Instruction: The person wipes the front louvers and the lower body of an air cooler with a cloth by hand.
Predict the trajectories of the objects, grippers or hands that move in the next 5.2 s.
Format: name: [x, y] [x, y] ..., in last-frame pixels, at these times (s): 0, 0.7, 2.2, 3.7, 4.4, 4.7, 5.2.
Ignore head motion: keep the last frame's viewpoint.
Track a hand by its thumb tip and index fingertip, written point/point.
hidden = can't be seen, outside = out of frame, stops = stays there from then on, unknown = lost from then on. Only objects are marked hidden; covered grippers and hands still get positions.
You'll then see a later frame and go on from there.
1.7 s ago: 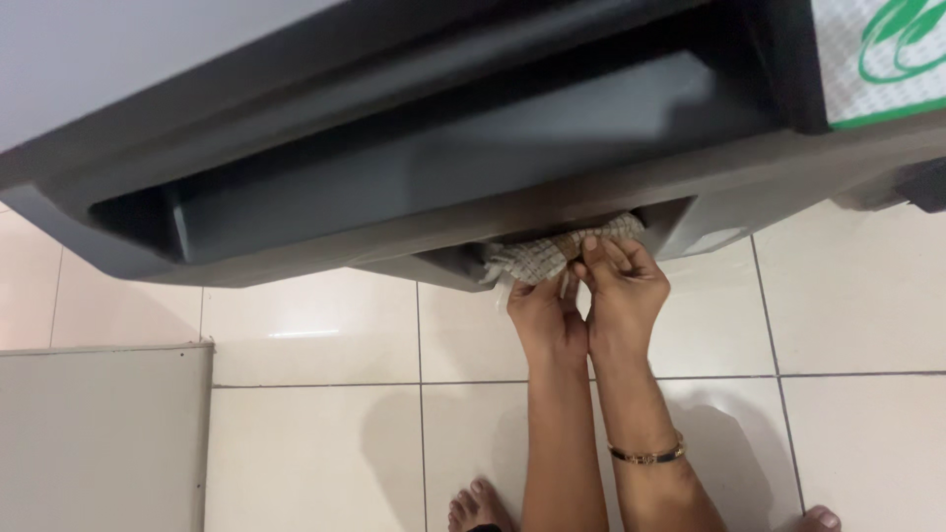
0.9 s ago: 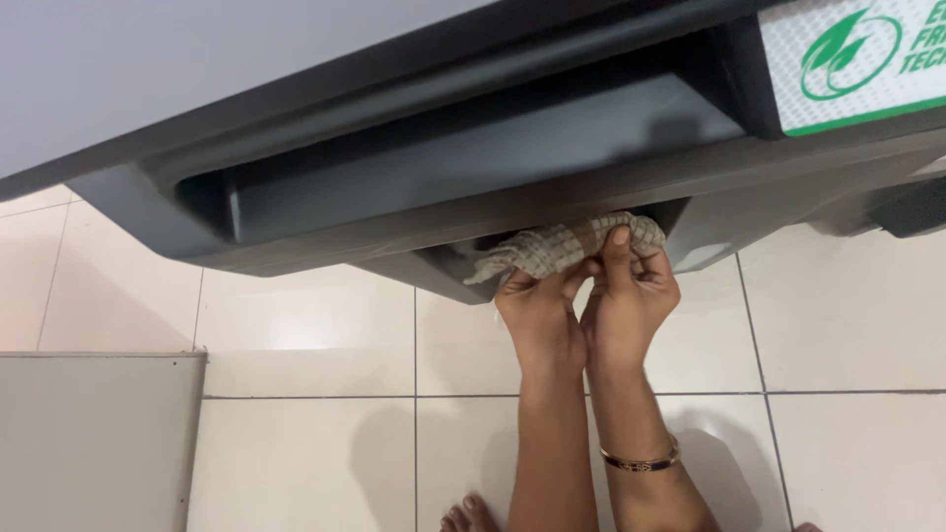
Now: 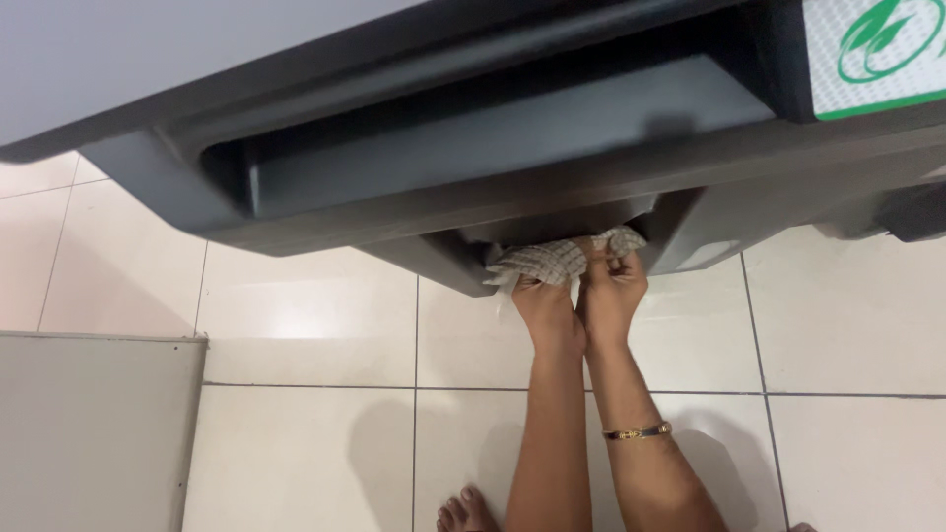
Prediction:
checkered beige cloth: [562, 257] [508, 261] [463, 274] [535, 276] [603, 278] [639, 286] [660, 298]
left hand: [570, 255]/[563, 247] [510, 274]/[508, 260] [467, 293]/[467, 274] [541, 279]/[540, 272] [603, 283]/[596, 260] [638, 298]/[623, 269] [666, 317]/[649, 282]
right hand: [601, 239]/[599, 240] [530, 251]/[525, 257] [483, 281]/[485, 286] [567, 254]/[565, 248] [645, 267]/[624, 251] [690, 264]/[670, 254] [702, 283]/[686, 272]

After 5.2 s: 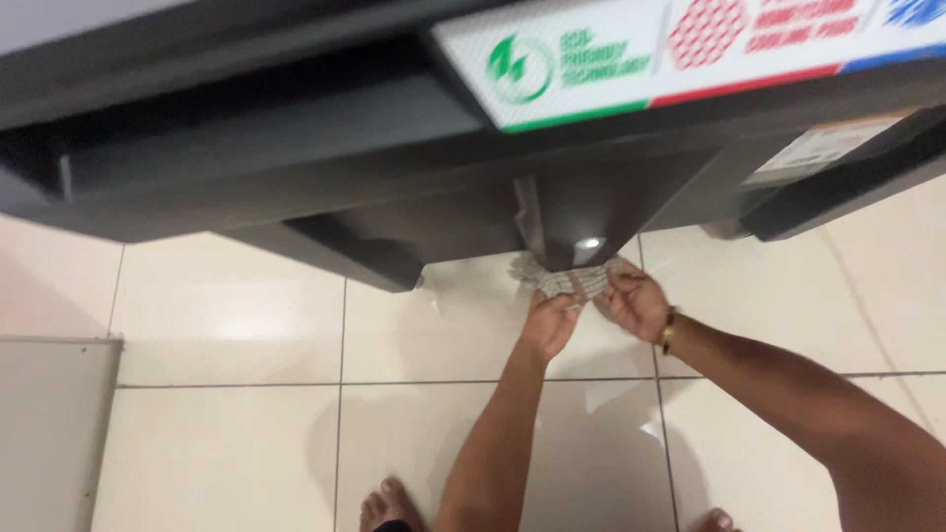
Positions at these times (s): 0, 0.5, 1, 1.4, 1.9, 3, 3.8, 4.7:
checkered beige cloth: [566, 279] [623, 251] [644, 251] [699, 222] [733, 213] [707, 233] [660, 237] [709, 219]
left hand: [573, 298]/[562, 265] [638, 263]/[620, 227] [649, 255]/[643, 232] [706, 234]/[698, 215] [719, 241]/[738, 232] [719, 266]/[694, 232] [655, 259]/[634, 232] [710, 241]/[685, 211]
right hand: [602, 264]/[589, 253] [652, 233]/[634, 226] [662, 222]/[649, 213] [741, 196]/[727, 185] [789, 179]/[780, 153] [739, 227]/[722, 218] [699, 232]/[699, 212] [745, 202]/[742, 196]

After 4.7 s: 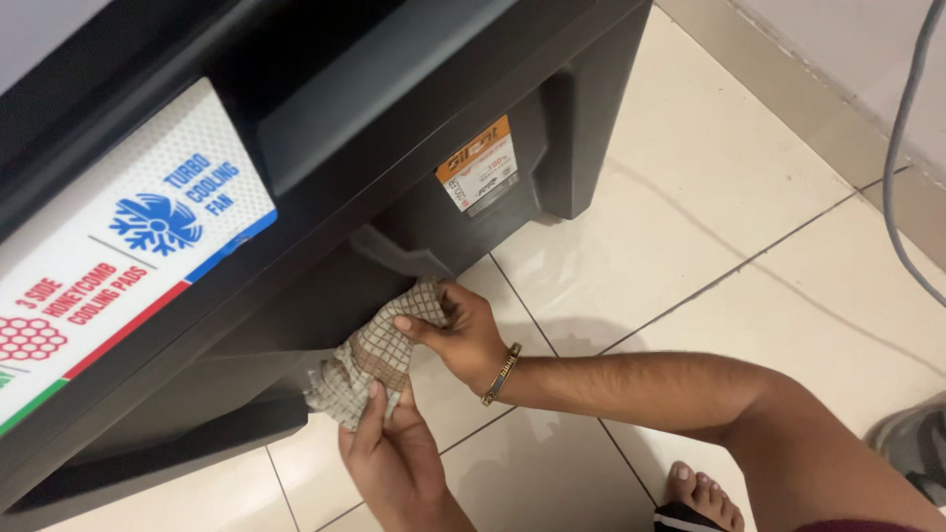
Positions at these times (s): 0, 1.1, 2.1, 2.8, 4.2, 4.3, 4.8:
checkered beige cloth: [378, 352] [368, 338] [457, 222] [486, 237] [478, 202] [480, 180] [295, 165]
left hand: [371, 383]/[360, 353] [391, 364]/[370, 350] [471, 255]/[462, 249] [499, 274]/[490, 263] [498, 253]/[492, 232] [497, 236]/[493, 228] [386, 303]/[361, 234]
right hand: [402, 319]/[410, 304] [385, 312]/[416, 296] [485, 220]/[487, 190] [509, 235]/[507, 212] [503, 196]/[499, 171] [508, 168]/[516, 142] [353, 252]/[333, 220]

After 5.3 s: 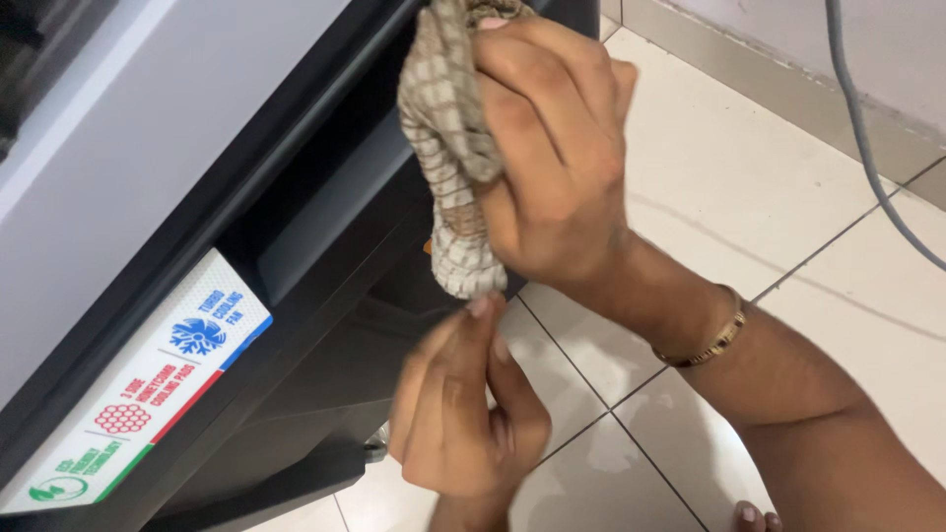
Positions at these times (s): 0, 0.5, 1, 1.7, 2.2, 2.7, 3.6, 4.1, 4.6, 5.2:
checkered beige cloth: [452, 148] [576, 146] [598, 84] [604, 167] [559, 187] [557, 21] outside outside outside outside
grey and black air cooler: [222, 214] [222, 214] [222, 214] [236, 183] outside [177, 36] outside stops
left hand: [487, 320]/[477, 293] [580, 226]/[502, 175] [432, 126]/[425, 45] [465, 79]/[450, 16] [408, 151]/[307, 107] [356, 318]/[244, 292] outside outside outside outside
right hand: [462, 129]/[464, 68] [591, 154]/[587, 120] [599, 98]/[601, 40] [594, 138]/[567, 148] [531, 159]/[528, 180] outside outside outside outside outside

